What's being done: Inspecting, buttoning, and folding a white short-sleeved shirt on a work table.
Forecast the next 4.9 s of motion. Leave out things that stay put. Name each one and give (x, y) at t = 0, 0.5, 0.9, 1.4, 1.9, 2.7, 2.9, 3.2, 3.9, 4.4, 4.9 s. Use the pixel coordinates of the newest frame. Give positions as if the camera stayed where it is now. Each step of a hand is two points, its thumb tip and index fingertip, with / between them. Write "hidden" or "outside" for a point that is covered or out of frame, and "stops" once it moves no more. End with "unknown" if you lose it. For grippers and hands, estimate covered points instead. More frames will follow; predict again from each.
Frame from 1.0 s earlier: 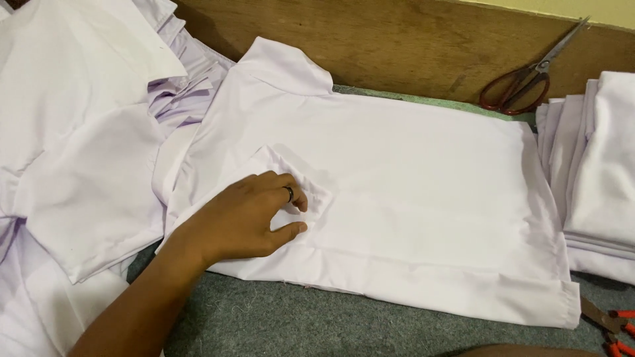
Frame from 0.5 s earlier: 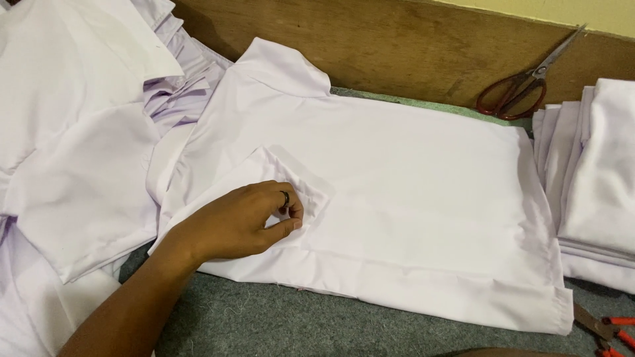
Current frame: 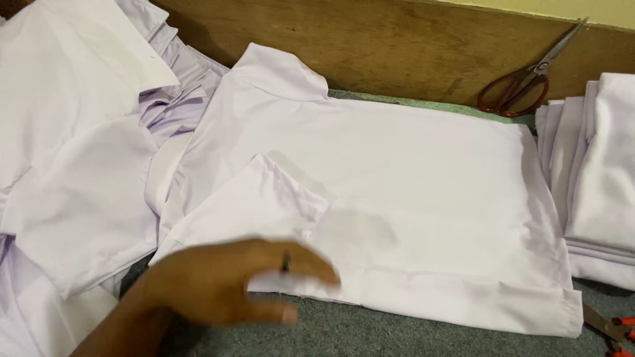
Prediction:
left hand: (296, 320)/(334, 287) (250, 165)/(248, 151) (250, 154)/(255, 152) (251, 155)/(249, 160) (250, 150)/(249, 162) (251, 155)/(254, 157) (252, 158)/(256, 155) (251, 163)/(257, 155) (254, 170)/(244, 148) (302, 198)/(293, 160) (221, 157)/(234, 139)
right hand: outside (340, 208)/(328, 194) (324, 210)/(326, 216) (328, 208)/(330, 192) (327, 208)/(329, 192) (322, 211)/(325, 212) (322, 213)/(327, 212) (322, 216)/(328, 211) (323, 230)/(311, 219) outside/(258, 292) outside/(259, 295)

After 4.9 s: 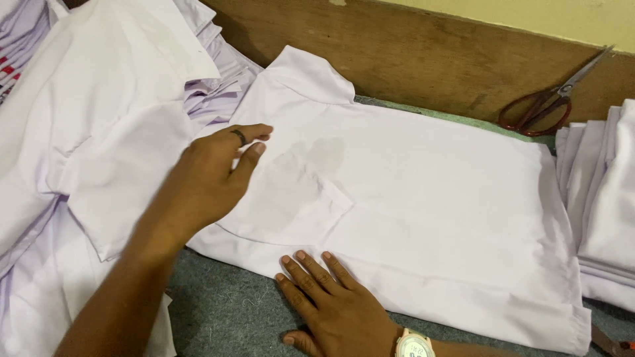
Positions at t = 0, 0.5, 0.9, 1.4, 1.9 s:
left hand: (259, 144)/(270, 130) (196, 243)/(191, 231) (183, 245)/(178, 248) (185, 241)/(185, 239) (183, 246)/(184, 258)
right hand: (279, 340)/(278, 278) (281, 342)/(278, 280) (281, 341)/(279, 280) (255, 134)/(236, 121) (244, 102)/(238, 112)

